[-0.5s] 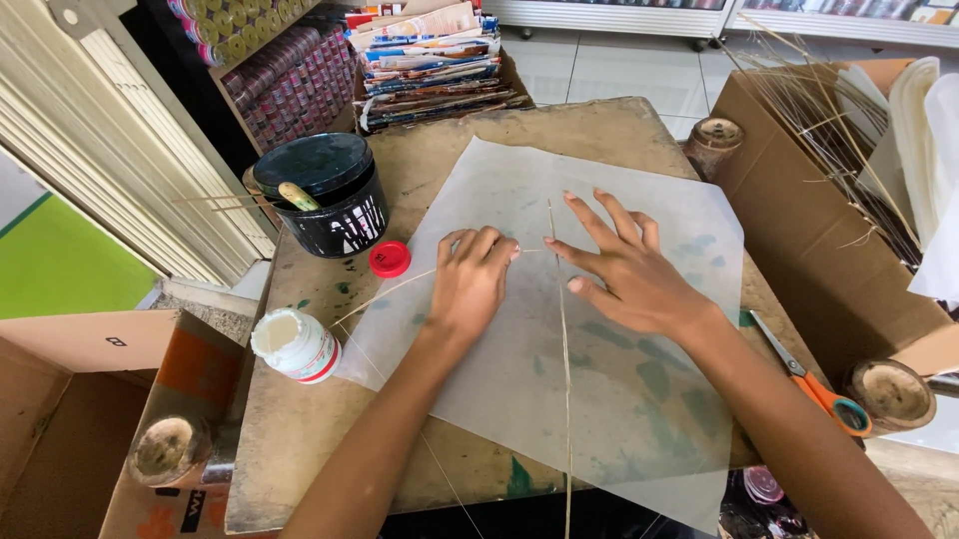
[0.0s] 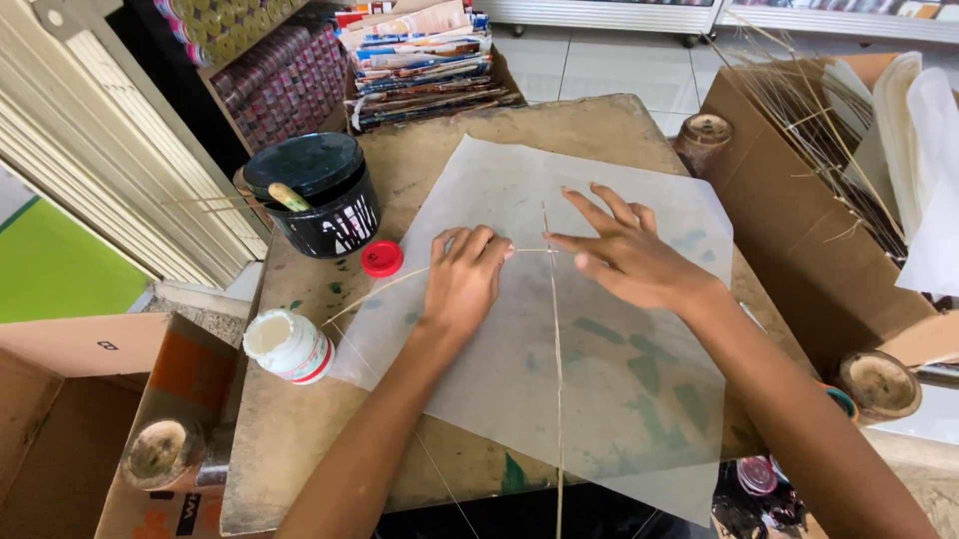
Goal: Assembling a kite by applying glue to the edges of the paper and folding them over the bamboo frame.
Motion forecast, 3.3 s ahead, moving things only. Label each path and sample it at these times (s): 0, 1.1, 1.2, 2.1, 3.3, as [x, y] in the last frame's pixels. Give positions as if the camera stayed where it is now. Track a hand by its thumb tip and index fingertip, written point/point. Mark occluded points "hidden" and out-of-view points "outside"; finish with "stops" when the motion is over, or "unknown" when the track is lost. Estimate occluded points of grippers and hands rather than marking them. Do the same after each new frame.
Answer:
bamboo kite frame with string: [556, 322] [557, 321] [554, 320] [551, 315] [570, 298]
left hand: [505, 251]/[506, 255] [509, 254]/[510, 257] [502, 252]/[505, 256] [496, 250]/[499, 252] [503, 212]/[512, 190]
right hand: [572, 259]/[554, 246] [567, 188]/[538, 219] [584, 174]/[543, 174] [568, 258]/[548, 249] [578, 355]/[577, 274]

